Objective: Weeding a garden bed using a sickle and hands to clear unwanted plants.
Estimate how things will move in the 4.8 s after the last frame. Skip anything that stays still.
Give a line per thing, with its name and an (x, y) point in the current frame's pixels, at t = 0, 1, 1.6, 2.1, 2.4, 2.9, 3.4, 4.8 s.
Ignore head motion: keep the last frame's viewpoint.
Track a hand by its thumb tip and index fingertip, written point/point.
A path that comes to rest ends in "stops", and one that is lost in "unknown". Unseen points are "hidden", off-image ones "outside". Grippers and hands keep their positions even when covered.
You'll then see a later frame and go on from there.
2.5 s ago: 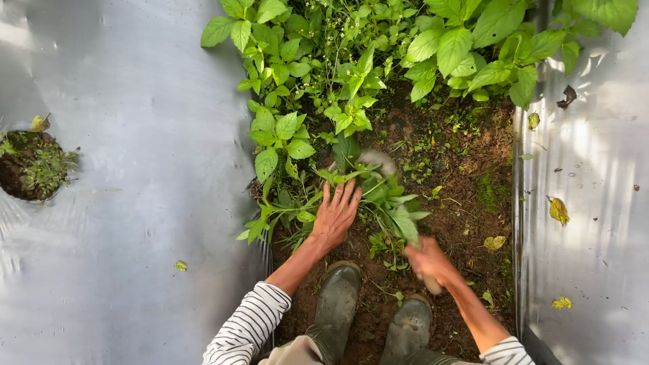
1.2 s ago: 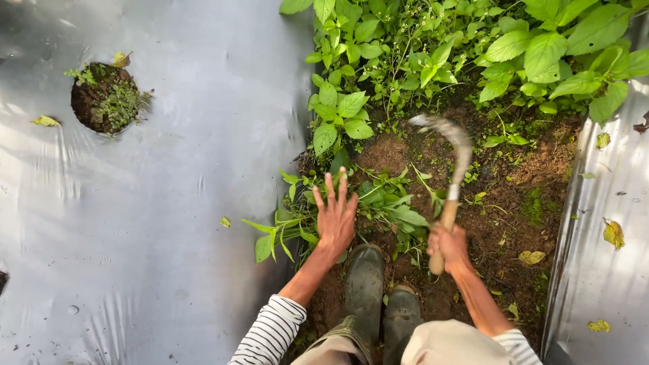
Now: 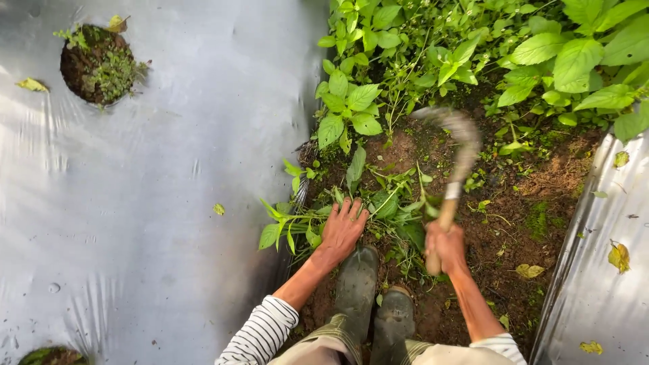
sickle with wooden handle: (454, 186) (455, 185) (479, 192) (422, 204) (447, 194) (481, 191) (436, 202) (439, 236)
left hand: (352, 232)/(364, 212) (350, 234)/(363, 211) (349, 233)/(363, 210) (346, 235)/(360, 214) (350, 233)/(365, 209) (349, 235)/(364, 211) (349, 232)/(364, 210) (385, 214)/(417, 195)
right hand: (429, 227)/(427, 233) (431, 223)/(429, 228) (441, 226)/(437, 226) (422, 252)/(421, 253) (430, 237)/(429, 238) (442, 225)/(441, 227) (430, 246)/(428, 251) (431, 279)/(435, 283)

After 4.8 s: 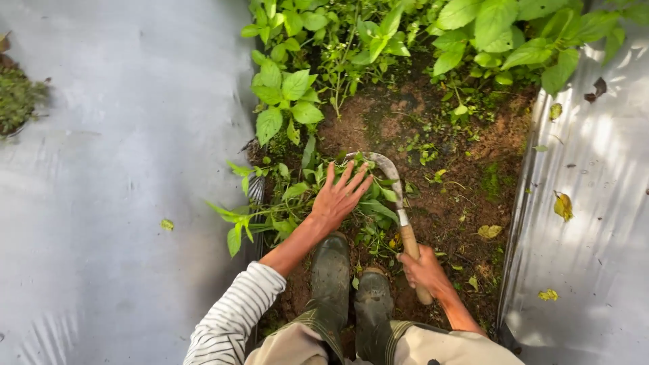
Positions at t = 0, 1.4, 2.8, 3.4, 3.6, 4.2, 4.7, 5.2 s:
sickle with wooden handle: (402, 213) (374, 186) (360, 188) (363, 193) (371, 194) (367, 197) (347, 217) (369, 200)
bunch of cut green weeds: (319, 201) (297, 220) (304, 216) stops
left hand: (347, 200)/(373, 176) (331, 236)/(304, 187) (274, 203)/(274, 207) (270, 199)/(268, 206) (269, 198)/(268, 207) (266, 200)/(265, 205) (270, 200)/(269, 207) (283, 207)/(284, 210)
right hand: (399, 256)/(403, 259) (380, 214)/(381, 221) (361, 208)/(361, 231) (361, 214)/(361, 237) (368, 213)/(366, 237) (366, 218)/(366, 241) (350, 238)/(355, 259) (366, 220)/(366, 244)

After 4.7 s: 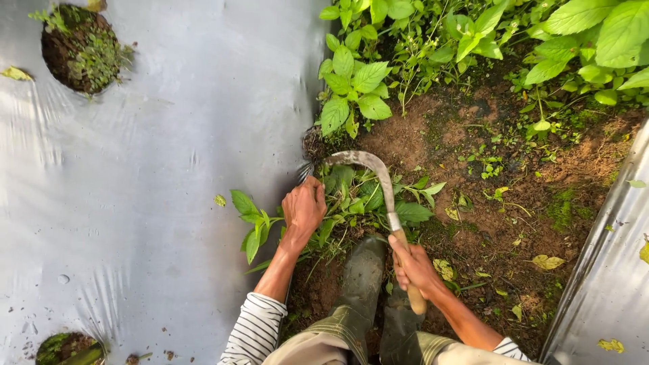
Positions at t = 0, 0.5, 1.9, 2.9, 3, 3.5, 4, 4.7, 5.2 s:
sickle with wooden handle: (392, 217) (420, 204) (433, 190) (441, 187) (442, 188) (453, 182) (442, 178) (412, 190) (455, 163)
broad-leaved weed plant: (352, 93) (352, 93) (352, 93) (352, 93) (352, 93) (352, 93) (311, 97) (307, 132) (304, 135)
left hand: (318, 187)/(316, 195) (330, 197)/(330, 200) (317, 170)/(323, 167) (334, 154)/(337, 154) (332, 139)/(334, 140) (354, 177)/(357, 175) (332, 125)/(337, 123) (334, 147)/(333, 139) (330, 157)/(330, 147)
right hand: (394, 239)/(394, 262) (414, 224)/(409, 248) (424, 211)/(419, 235) (429, 209)/(424, 231) (429, 209)/(425, 233) (445, 201)/(432, 220) (436, 198)/(423, 217) (418, 210)/(417, 234) (445, 181)/(427, 201)

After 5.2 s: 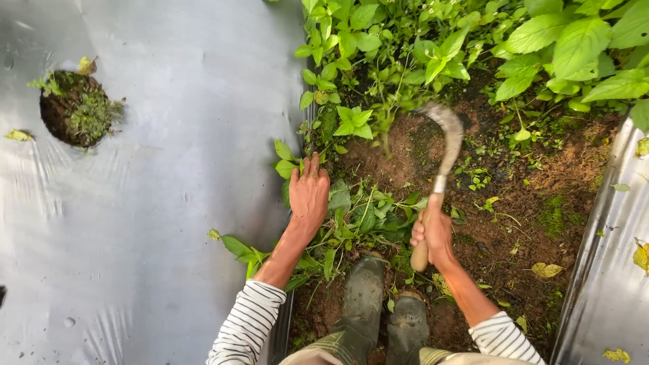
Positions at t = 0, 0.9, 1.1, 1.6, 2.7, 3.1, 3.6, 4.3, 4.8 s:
sickle with wooden handle: (441, 179) (421, 174) (399, 195) (418, 183) (428, 204) (402, 211) (448, 192) (440, 188) (412, 204)
broad-leaved weed plant: (292, 165) (288, 179) (298, 191) hidden hidden hidden hidden hidden hidden
left hand: (321, 182)/(320, 173) (315, 184)/(315, 178) (324, 202)/(328, 198) (323, 202)/(330, 188) (342, 211)/(347, 207) (345, 181)/(363, 161) (350, 200)/(352, 199) (318, 159)/(320, 159) (373, 237)/(336, 209)
right hand: (433, 197)/(418, 218) (418, 192)/(410, 216) (406, 215)/(411, 239) (415, 201)/(409, 226) (429, 224)/(425, 248) (410, 231)/(413, 257) (446, 212)/(438, 237) (436, 208)/(430, 233) (419, 225)/(422, 249)

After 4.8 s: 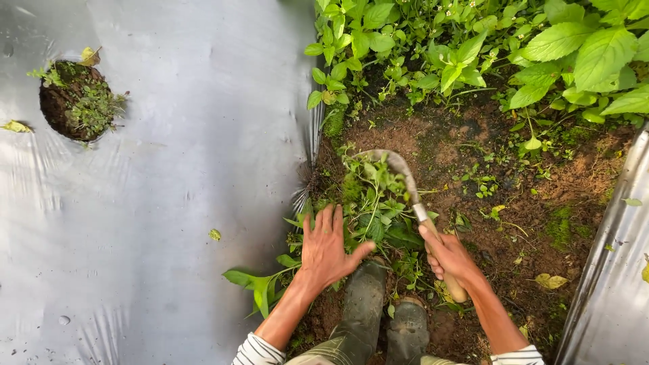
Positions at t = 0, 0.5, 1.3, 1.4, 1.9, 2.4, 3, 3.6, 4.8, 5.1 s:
sickle with wooden handle: (418, 208) (415, 214) (458, 180) (436, 188) (445, 176) (415, 215) (448, 210) (481, 219) (564, 261) (559, 271)
bunch of cut green weeds: (355, 218) (353, 218) (360, 216) (360, 216) (360, 214) (354, 215) (356, 207) (362, 205) (360, 189) (360, 189)
left hand: (379, 242)/(340, 211) (353, 223)/(332, 191) (359, 246)/(344, 210) (358, 276)/(343, 214) (339, 258)/(354, 211) (343, 239)/(363, 197) (335, 175)/(346, 143) (382, 217)/(404, 198) (461, 228)/(470, 230) (483, 210)/(502, 203)
right hand: (424, 230)/(426, 254) (418, 236)/(418, 259) (447, 199)/(436, 221) (433, 208)/(431, 232) (440, 196)/(433, 219) (422, 236)/(431, 260) (443, 233)/(440, 255) (476, 240)/(470, 264) (539, 276)/(522, 293) (531, 282)/(514, 299)

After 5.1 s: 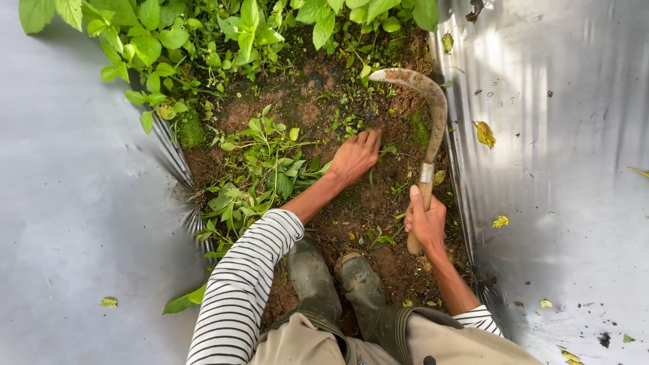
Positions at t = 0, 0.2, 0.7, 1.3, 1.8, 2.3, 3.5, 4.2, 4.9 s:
sickle with wooden handle: (428, 168) (423, 170) (413, 187) (405, 174) (400, 178) (430, 168) (396, 165) (398, 157) (389, 158)
left hand: (365, 148)/(374, 134) (357, 155)/(356, 158) (338, 132)/(343, 122) (317, 141)/(322, 134) (313, 163)/(314, 149) (313, 187)/(313, 164) (307, 182)/(312, 182) (301, 184)/(309, 178) (304, 175)/(307, 170)
right hand: (413, 189)/(409, 210) (411, 189)/(408, 210) (406, 209)/(401, 230) (397, 193)/(390, 215) (390, 200)/(386, 220) (405, 190)/(400, 197) (380, 192)/(376, 207) (378, 184)/(374, 199) (374, 184)/(373, 200)

